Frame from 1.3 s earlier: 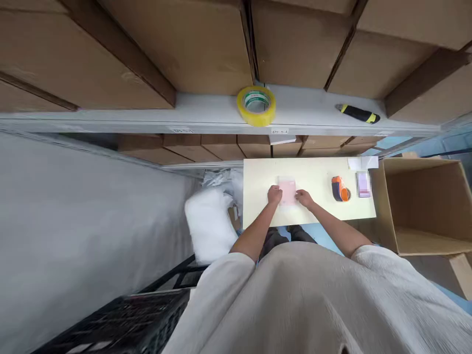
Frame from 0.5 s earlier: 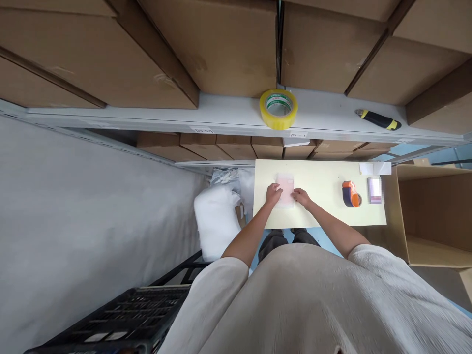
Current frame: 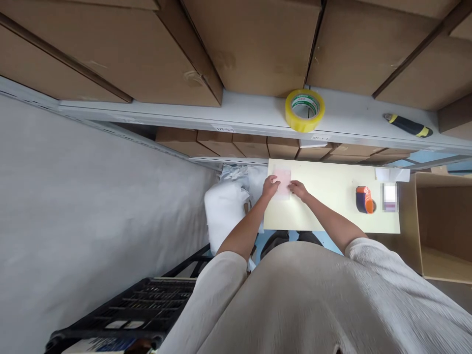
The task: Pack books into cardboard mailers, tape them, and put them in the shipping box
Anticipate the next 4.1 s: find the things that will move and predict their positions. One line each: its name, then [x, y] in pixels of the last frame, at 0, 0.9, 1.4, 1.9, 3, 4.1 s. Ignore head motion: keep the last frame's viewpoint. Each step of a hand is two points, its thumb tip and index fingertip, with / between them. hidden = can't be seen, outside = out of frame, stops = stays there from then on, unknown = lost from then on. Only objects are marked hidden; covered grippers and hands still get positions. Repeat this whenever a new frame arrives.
left hand: [279, 182]/[277, 178] [279, 185]/[278, 179] [277, 192]/[278, 185] [285, 199]/[284, 190] outside outside
right hand: [288, 186]/[289, 183] [285, 184]/[286, 181] [288, 189]/[288, 186] [304, 194]/[303, 190] outside/[239, 351] outside

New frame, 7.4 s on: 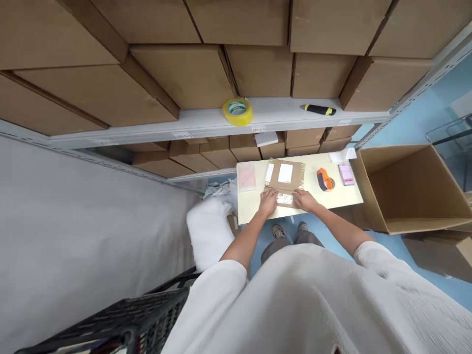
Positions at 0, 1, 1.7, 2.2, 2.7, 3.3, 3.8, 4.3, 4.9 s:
small cardboard mailer box: [284, 183] [283, 180] [287, 179] [284, 180] [284, 182] [280, 170] stops
left hand: [273, 201]/[280, 192] [287, 199]/[285, 188] [283, 193]/[283, 182] [277, 193]/[277, 183] [268, 187]/[266, 182] [257, 172]/[256, 171] [257, 165]/[257, 164] [261, 168]/[257, 167] [267, 174]/[267, 170]
right hand: [296, 200]/[291, 194] [298, 186]/[291, 178] [297, 191]/[297, 190] [296, 190]/[293, 188] [298, 180]/[299, 178] [304, 165]/[305, 164] [307, 159]/[300, 164] [298, 169]/[300, 165] [297, 168]/[295, 169]

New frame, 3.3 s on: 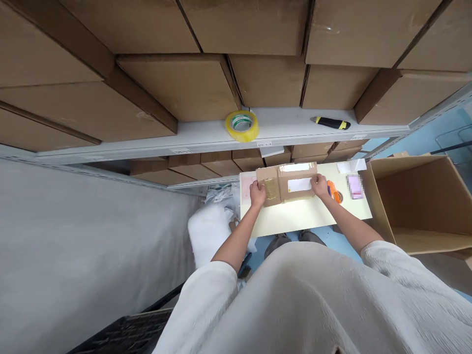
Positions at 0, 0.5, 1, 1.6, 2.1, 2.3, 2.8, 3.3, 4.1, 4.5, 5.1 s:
small cardboard mailer box: [287, 183] [287, 186] [287, 192] [285, 189] [285, 193] [286, 192] [292, 195] stops
orange and blue tape dispenser: [334, 193] [334, 193] [334, 193] [334, 193] [334, 193] [334, 193] [334, 193] [334, 193] [330, 190] [331, 190] [319, 177]
left hand: [262, 185]/[262, 184] [263, 181]/[263, 178] [267, 184]/[263, 182] [274, 192]/[273, 185] [271, 193]/[267, 176] [271, 190]/[272, 181] [279, 193]/[280, 181] [295, 202]/[298, 188] [290, 205]/[296, 190] stops
right hand: [312, 179]/[312, 177] [317, 175]/[309, 179] [307, 188]/[309, 181] [306, 186]/[303, 185] [305, 190]/[308, 173] [305, 189]/[303, 176] [309, 191]/[307, 181] [308, 192]/[305, 182] [327, 197]/[329, 195] [330, 197]/[330, 198] [324, 176]/[326, 180]

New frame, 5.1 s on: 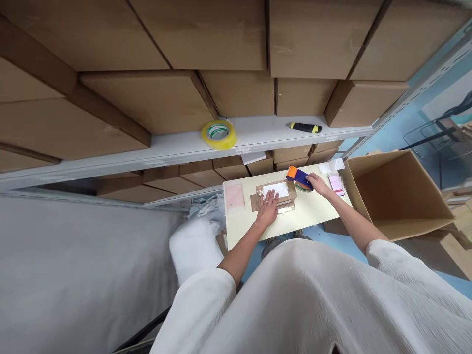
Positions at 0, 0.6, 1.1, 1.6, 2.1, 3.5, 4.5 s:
orange and blue tape dispenser: [299, 178] [284, 187] [285, 187] [280, 190] [285, 184] [284, 185] [299, 185]
left hand: [274, 208]/[278, 193] [268, 204]/[270, 194] [273, 187]/[269, 183] [264, 191]/[255, 186] [243, 196]/[234, 193] unknown
right hand: [304, 177]/[307, 181] [292, 195]/[288, 184] [293, 195]/[287, 184] [289, 196]/[285, 187] [294, 188]/[293, 182] [296, 188]/[292, 183] [311, 187]/[303, 181]

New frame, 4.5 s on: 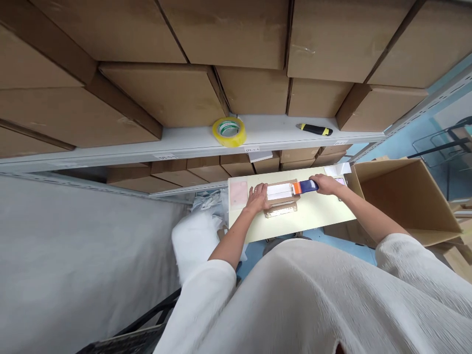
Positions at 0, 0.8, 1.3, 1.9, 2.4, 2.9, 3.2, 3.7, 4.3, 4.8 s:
small cardboard mailer box: [281, 197] [285, 195] [286, 196] [289, 196] [289, 196] [288, 197] [289, 197] [290, 197] [285, 198] [283, 186]
orange and blue tape dispenser: [305, 187] [318, 188] [321, 187] [311, 189] [307, 189] [322, 188] [319, 187] [318, 187] [321, 189] [321, 189]
left hand: [270, 207]/[270, 184] [271, 208]/[271, 184] [271, 208]/[271, 185] [276, 208]/[274, 184] [277, 208]/[276, 185] [277, 208]/[275, 186] [278, 208]/[274, 185] [281, 204]/[269, 185] [273, 193]/[265, 186] [267, 191]/[264, 187]
right hand: [317, 190]/[309, 183] [330, 190]/[324, 186] [333, 191]/[328, 186] [321, 192]/[314, 185] [314, 194]/[310, 188] [321, 187]/[325, 189] [324, 191]/[324, 189] [320, 192]/[319, 188] [295, 191]/[300, 181] [303, 190]/[302, 180]

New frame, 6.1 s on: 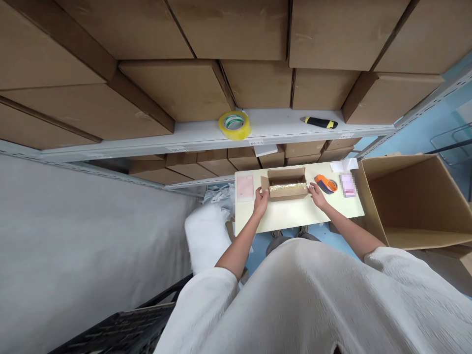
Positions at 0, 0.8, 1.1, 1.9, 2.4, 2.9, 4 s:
pink book in clear wrap: [246, 187] [246, 187] [246, 187] [246, 187] [245, 188] [241, 184] [287, 190]
left hand: [266, 189]/[261, 186] [274, 199]/[274, 191] [274, 204]/[274, 188] [242, 193]/[236, 189] [244, 193]/[238, 190] [242, 189]/[237, 188] [277, 186]/[283, 182]
right hand: [310, 185]/[308, 183] [300, 192]/[297, 185] [296, 202]/[292, 175] [296, 200]/[293, 174] [296, 200]/[294, 175] [296, 200]/[293, 175] [300, 198]/[305, 173]

